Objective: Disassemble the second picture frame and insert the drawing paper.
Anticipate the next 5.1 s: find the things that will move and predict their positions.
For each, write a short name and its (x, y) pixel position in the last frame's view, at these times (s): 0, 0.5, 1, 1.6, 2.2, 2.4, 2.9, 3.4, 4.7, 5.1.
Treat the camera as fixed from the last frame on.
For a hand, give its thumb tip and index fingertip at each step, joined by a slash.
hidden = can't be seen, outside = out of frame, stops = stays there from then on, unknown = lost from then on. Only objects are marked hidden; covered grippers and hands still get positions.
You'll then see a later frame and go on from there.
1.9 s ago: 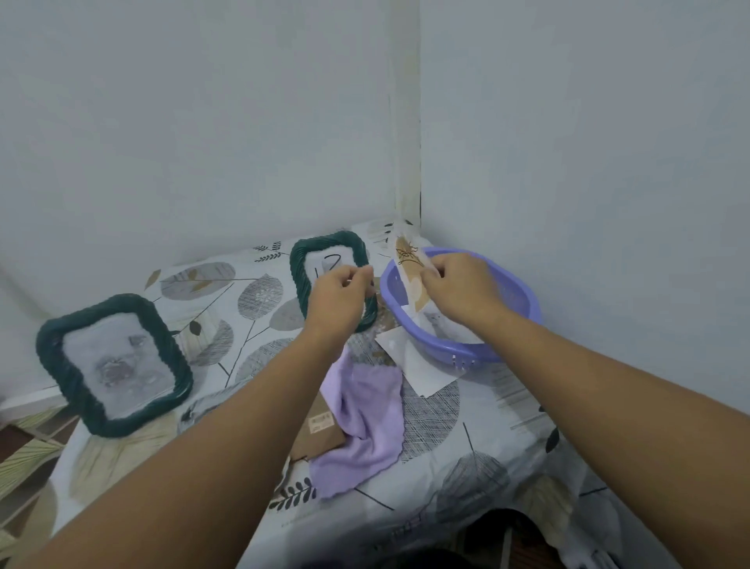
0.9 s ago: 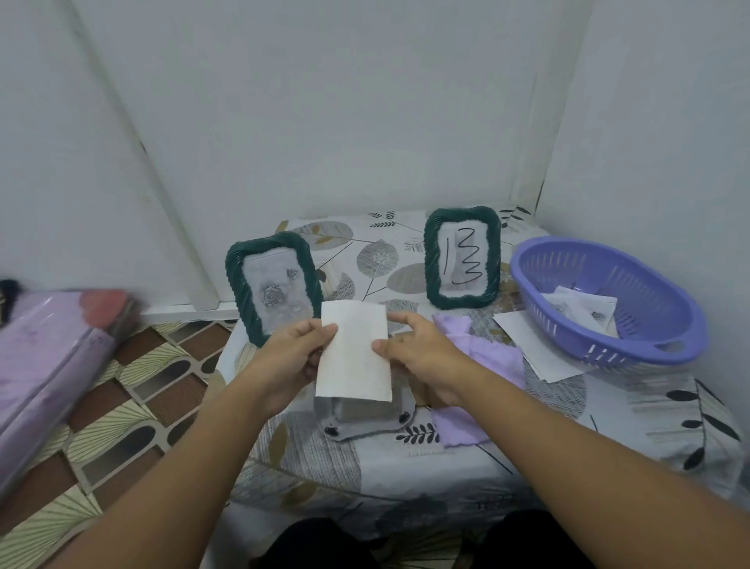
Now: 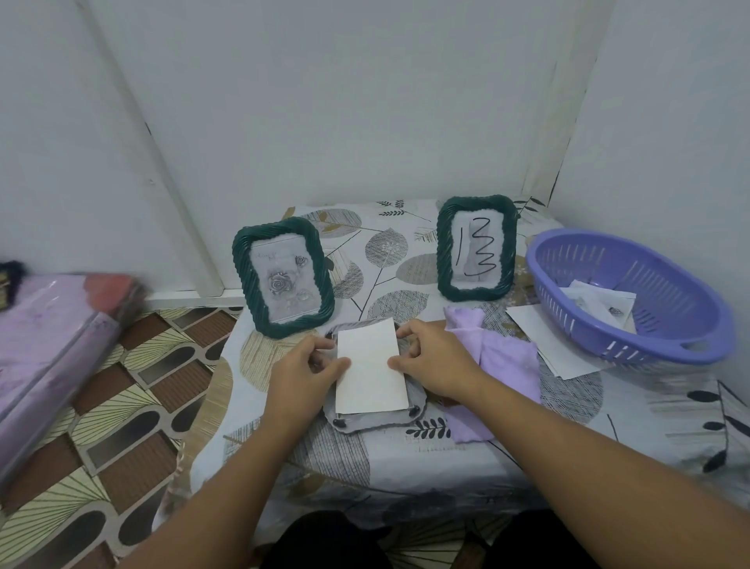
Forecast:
brown cardboard frame backing: hidden hidden hidden hidden (443, 359) (443, 361) (445, 341) (395, 323) (369, 367) (371, 371)
left hand: (346, 358)/(336, 348) (353, 362)/(346, 355) (354, 364)/(345, 359) (349, 354)/(341, 351) (323, 349)/(323, 349) (324, 348)/(324, 349) (324, 349)/(322, 348) (320, 327)/(321, 327) (347, 360)/(338, 370) (349, 363)/(337, 369)
right hand: (390, 359)/(396, 338) (390, 359)/(394, 336) (385, 364)/(387, 342) (385, 351)/(390, 336) (439, 347)/(460, 331) (435, 352)/(460, 325) (433, 330)/(454, 309) (393, 302)/(409, 287) (389, 355)/(387, 344) (393, 359)/(395, 351)

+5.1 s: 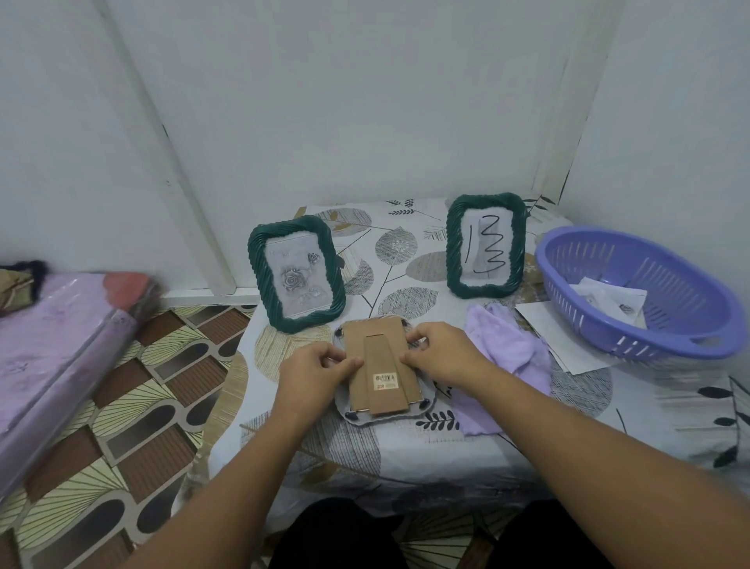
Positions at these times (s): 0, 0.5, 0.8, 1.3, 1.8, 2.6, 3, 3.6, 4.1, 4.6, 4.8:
left hand: (360, 356)/(348, 363) (361, 359)/(345, 363) (357, 356)/(344, 347) (358, 343)/(340, 340) (359, 341)/(336, 326) (360, 343)/(341, 328) (359, 342)/(340, 328) (360, 343)/(340, 330) (358, 343)/(343, 330) stops
right hand: (403, 353)/(405, 345) (403, 358)/(406, 347) (399, 359)/(406, 342) (398, 354)/(408, 329) (392, 349)/(405, 325) (391, 348)/(405, 321) (392, 349)/(404, 322) stops

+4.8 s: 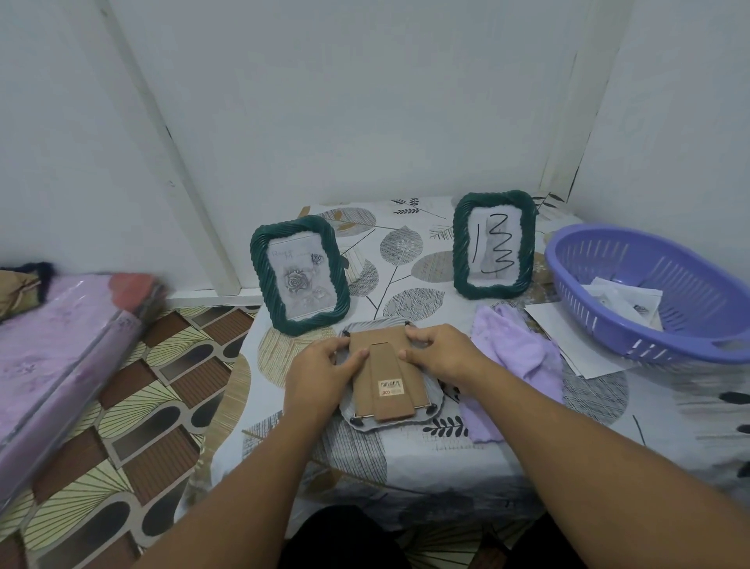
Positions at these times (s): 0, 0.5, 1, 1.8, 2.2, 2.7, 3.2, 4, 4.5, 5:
left hand: (365, 346)/(350, 337) (364, 345)/(349, 337) (363, 346)/(349, 335) (365, 347)/(351, 335) (364, 347)/(350, 334) (358, 342)/(352, 337) (362, 419)/(361, 415) (364, 417)/(355, 420) (353, 379)/(358, 382) (389, 389)/(379, 356)
right hand: (398, 352)/(405, 326) (400, 351)/(412, 323) (402, 346)/(407, 319) (415, 343)/(404, 319) (415, 344)/(407, 329) (397, 338)/(405, 319) (371, 398)/(375, 367) (370, 400)/(375, 371) (371, 399)/(374, 370) (400, 372)/(396, 370)

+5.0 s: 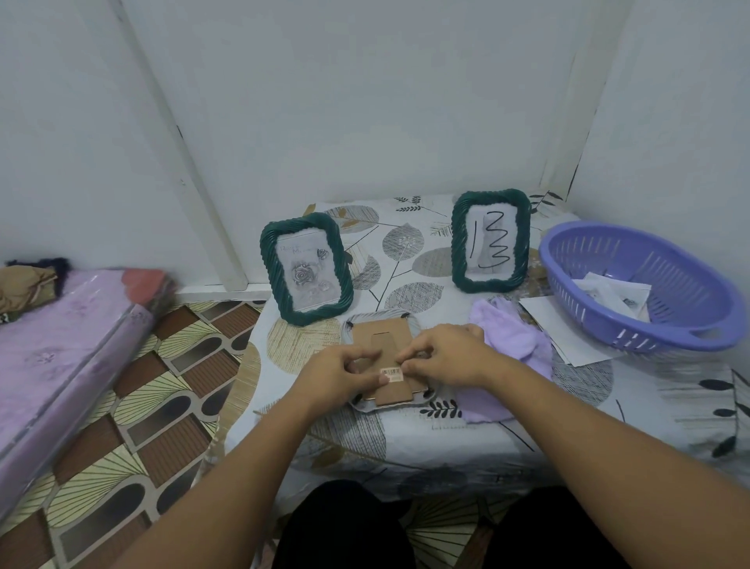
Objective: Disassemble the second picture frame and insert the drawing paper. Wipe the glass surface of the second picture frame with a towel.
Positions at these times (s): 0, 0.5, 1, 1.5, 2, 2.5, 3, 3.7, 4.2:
brown cardboard frame backing: (386, 361) (386, 361) (386, 361) (386, 361) (386, 361) (391, 343) hidden hidden hidden
gray picture frame: (387, 363) (387, 363) (387, 363) (387, 363) (389, 361) (391, 343) (408, 306) (401, 351) (402, 360)
left hand: (389, 374)/(380, 345) (390, 375)/(382, 346) (389, 375)/(381, 347) (388, 371)/(385, 350) (338, 355)/(346, 368) (352, 331)/(362, 321) (416, 330)/(420, 306) (357, 339)/(354, 338) (364, 351)/(352, 351)
right hand: (399, 359)/(396, 357) (413, 394)/(409, 371) (415, 386)/(412, 376) (409, 354)/(409, 367) (414, 351)/(406, 363) (408, 315)/(401, 327) (404, 284)/(405, 280) (429, 323)/(416, 316) (422, 328)/(431, 350)

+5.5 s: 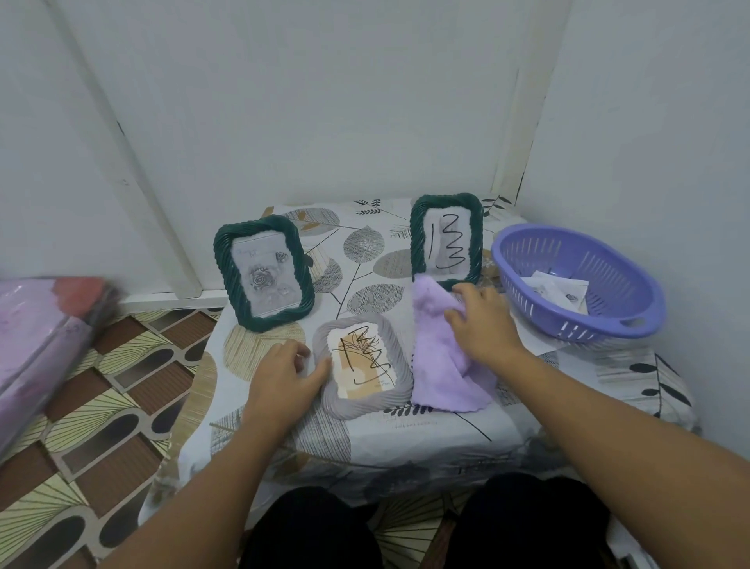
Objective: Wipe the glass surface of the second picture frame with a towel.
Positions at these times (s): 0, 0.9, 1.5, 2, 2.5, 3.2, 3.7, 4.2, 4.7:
lavender towel: (445, 347) (446, 332) (455, 323) (430, 348) (412, 331) (405, 319) (375, 329) (388, 326) (389, 324)
left hand: (327, 357)/(310, 356) (328, 358)/(310, 357) (326, 357)/(309, 356) (326, 355)/(309, 346) (327, 354)/(316, 337) (327, 347)/(325, 336) (325, 350)/(323, 340) (322, 348)/(321, 334) (325, 349)/(322, 332)
right hand: (451, 312)/(454, 296) (433, 343)/(432, 348) (468, 279)/(455, 293) (404, 362)/(434, 358) (372, 326)/(369, 342) (356, 322)/(352, 336) (348, 334)/(340, 338) (347, 341)/(348, 326) (343, 336)/(348, 331)

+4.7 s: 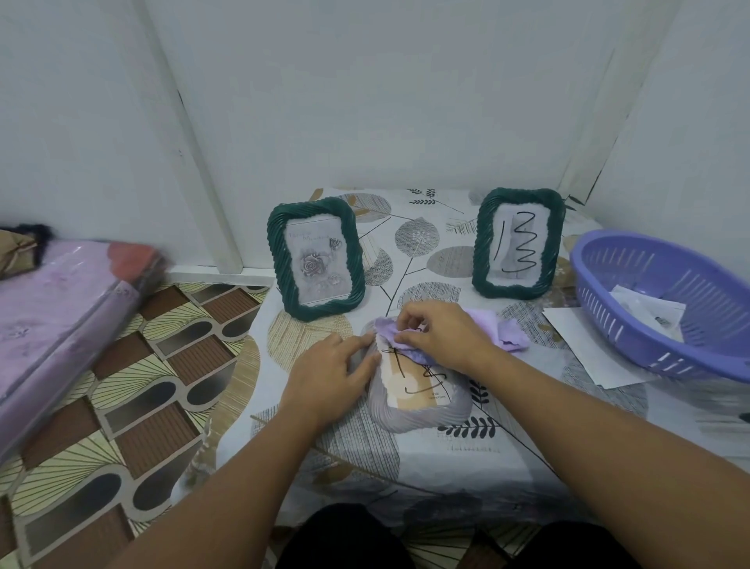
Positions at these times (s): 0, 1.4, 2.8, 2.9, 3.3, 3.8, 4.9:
lavender towel: (454, 332) (456, 337) (465, 341) (465, 340) (469, 343) (472, 347) (473, 334)
right hand: (395, 337)/(401, 332) (394, 339)/(396, 339) (399, 354)/(399, 355) (399, 350)/(398, 352) (399, 354)/(398, 355) (402, 371)/(404, 371) (424, 315)/(425, 315)

